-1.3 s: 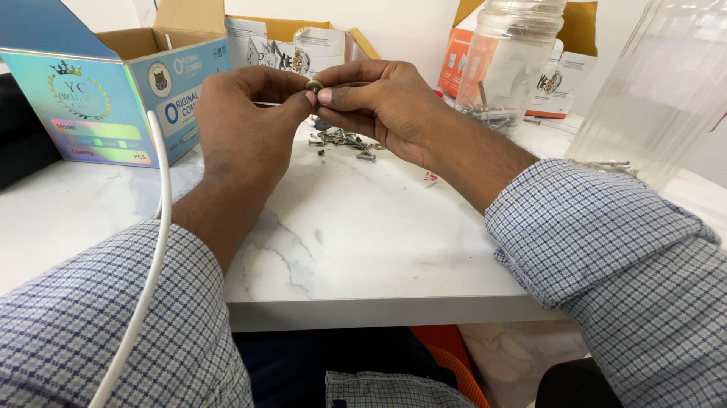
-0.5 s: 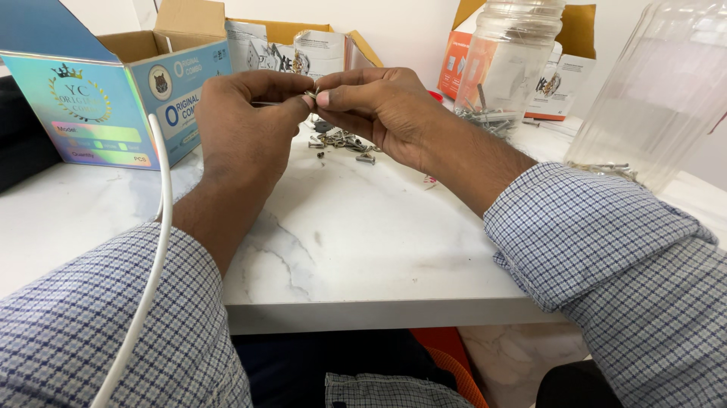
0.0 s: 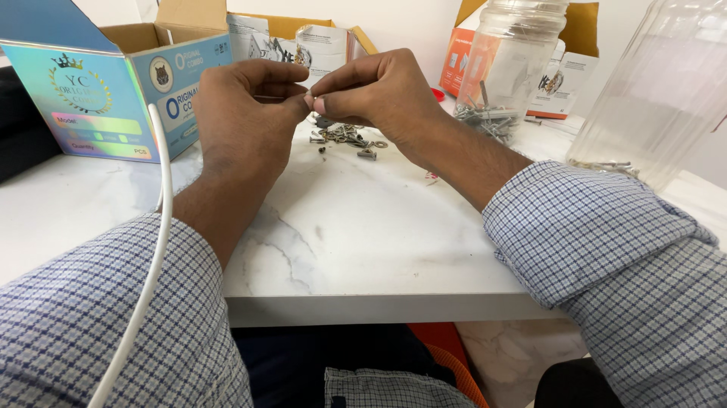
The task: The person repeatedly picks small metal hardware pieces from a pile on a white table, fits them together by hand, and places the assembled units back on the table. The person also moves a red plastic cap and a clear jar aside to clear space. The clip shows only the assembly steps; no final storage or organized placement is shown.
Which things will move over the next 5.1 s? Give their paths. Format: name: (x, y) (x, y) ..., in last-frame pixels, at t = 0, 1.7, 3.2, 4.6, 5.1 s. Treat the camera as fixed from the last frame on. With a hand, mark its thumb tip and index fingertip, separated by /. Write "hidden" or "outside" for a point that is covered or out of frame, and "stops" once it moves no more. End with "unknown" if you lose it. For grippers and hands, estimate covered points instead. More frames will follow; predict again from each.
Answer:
small grey round fitting: hidden (299, 97) (316, 107) hidden hidden
left hand: (307, 99)/(301, 74) (296, 98)/(299, 88) (309, 119)/(304, 95) (318, 139)/(291, 87) (329, 156)/(328, 141)

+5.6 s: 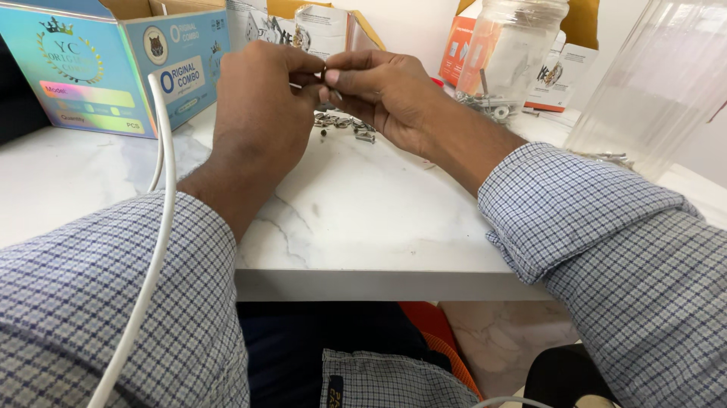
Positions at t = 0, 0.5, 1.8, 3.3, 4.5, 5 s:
thin metal nail: (324, 75) (335, 95) (318, 66) hidden hidden hidden
left hand: (316, 85)/(320, 63) (345, 120)/(318, 79) (310, 75)/(300, 67) (304, 74)/(300, 72) (320, 109)/(317, 89) (281, 123)/(289, 121)
right hand: (336, 74)/(330, 65) (338, 80)/(335, 74) (339, 58)/(339, 45) (352, 82)/(349, 55) (393, 17)/(401, 20) outside

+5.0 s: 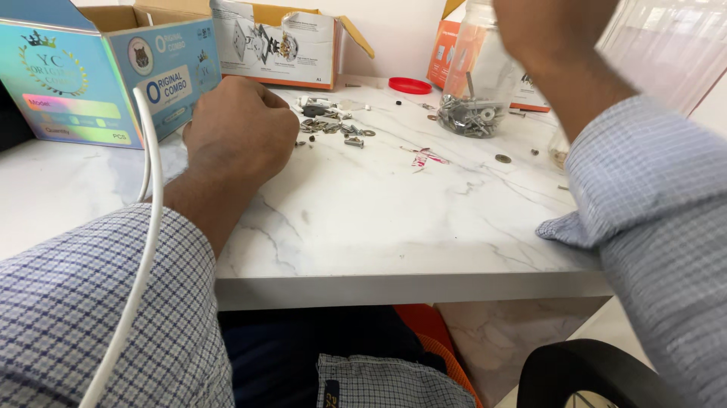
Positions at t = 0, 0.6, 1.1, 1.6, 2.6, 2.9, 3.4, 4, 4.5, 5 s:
left hand: (272, 124)/(281, 122) (275, 120)/(265, 125) (280, 123)/(261, 106) (316, 142)/(301, 138) (320, 144)/(314, 137) (319, 146)/(314, 138) (318, 146)/(315, 134) (318, 146)/(315, 133) (320, 146)/(314, 140) (276, 113)/(265, 103)
right hand: outside (311, 155)/(326, 109) (294, 127)/(297, 76) (329, 118)/(325, 109) (388, 109)/(390, 98) (384, 111)/(385, 104) (397, 83)/(394, 60) (381, 104)/(394, 84) (315, 98)/(302, 83) (325, 108)/(314, 104)

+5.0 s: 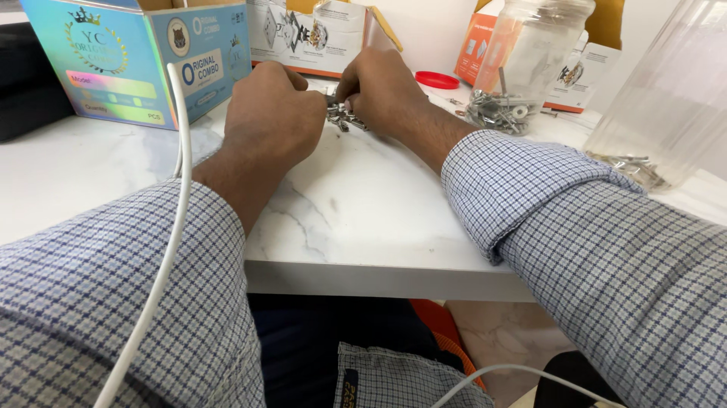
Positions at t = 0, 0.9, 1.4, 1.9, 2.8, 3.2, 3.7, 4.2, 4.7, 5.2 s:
bunch of white plastic clips: hidden (327, 87) (309, 79) (324, 82) (339, 74) (333, 77) (309, 62) (320, 60) (311, 70) (306, 71)
left hand: (309, 105)/(298, 94) (297, 89)/(284, 96) (312, 97)/(268, 96) (334, 135)/(284, 111) (320, 128)/(306, 117) (317, 108)/(295, 108) (294, 70)/(275, 40) (296, 71)/(275, 40) (306, 76)/(289, 48) (292, 72)/(280, 43)
right hand: (354, 102)/(344, 98) (332, 89)/(332, 80) (315, 84)/(313, 81) (322, 81)/(320, 76) (340, 78)/(334, 70) (342, 73)/(333, 67) (329, 56)/(322, 49) (332, 58)/(326, 48) (322, 67)/(322, 53) (323, 69)/(315, 60)

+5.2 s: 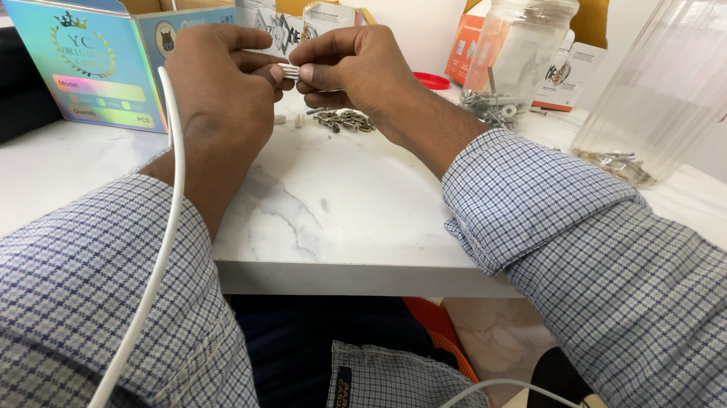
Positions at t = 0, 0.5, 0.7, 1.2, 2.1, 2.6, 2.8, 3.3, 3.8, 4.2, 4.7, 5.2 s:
bunch of white plastic clips: (289, 71) (272, 61) (274, 59) (276, 53) (289, 48) (290, 47) (287, 49) (289, 48) (296, 54) (295, 53) (298, 63) (281, 68)
left hand: (274, 73)/(261, 44) (262, 57)/(270, 43) (263, 55)/(266, 43) (261, 52)/(269, 51) (274, 46)/(278, 43) (271, 43)/(275, 40) (272, 43)/(274, 40) (273, 44)/(271, 38) (288, 56)/(276, 50) (280, 62)/(279, 48) (288, 62)/(280, 63) (277, 63)/(275, 61)
right hand: (305, 69)/(297, 60) (308, 82)/(306, 70) (309, 127)/(288, 115) (309, 58)/(301, 47) (306, 41)/(298, 45) (310, 39)/(306, 41) (306, 42)/(305, 42) (309, 41)/(299, 50) (315, 42)/(304, 53) (313, 40)/(306, 49) (313, 42)/(309, 47) (289, 79)/(288, 67)

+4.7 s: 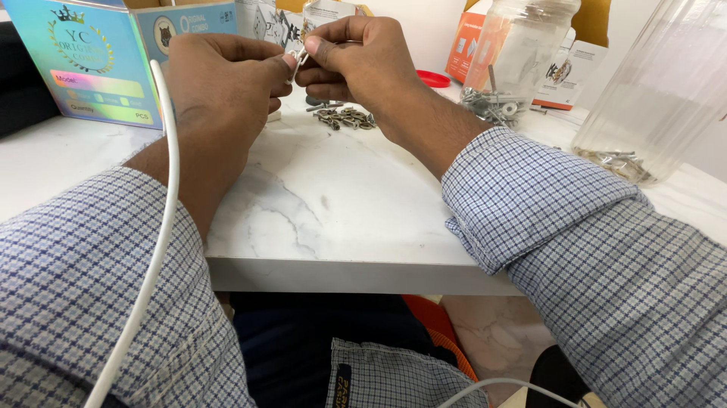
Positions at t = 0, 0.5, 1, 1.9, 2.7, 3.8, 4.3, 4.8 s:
bunch of white plastic clips: (298, 60) (280, 65) (281, 54) (285, 47) (294, 57) (289, 45) (285, 49) (293, 42)
left hand: (288, 59)/(279, 60) (276, 61)/(275, 58) (270, 47)/(275, 46) (279, 46)/(273, 40) (286, 48)/(287, 47) (279, 62)/(280, 45) (273, 54)/(289, 46) (280, 47)/(286, 42)
right hand: (313, 39)/(308, 44) (289, 77)/(288, 64) (289, 72)/(295, 46) (301, 41)/(297, 42) (307, 33)/(308, 39) (288, 68)/(288, 36) (283, 68)/(287, 44) (293, 63)/(296, 32)

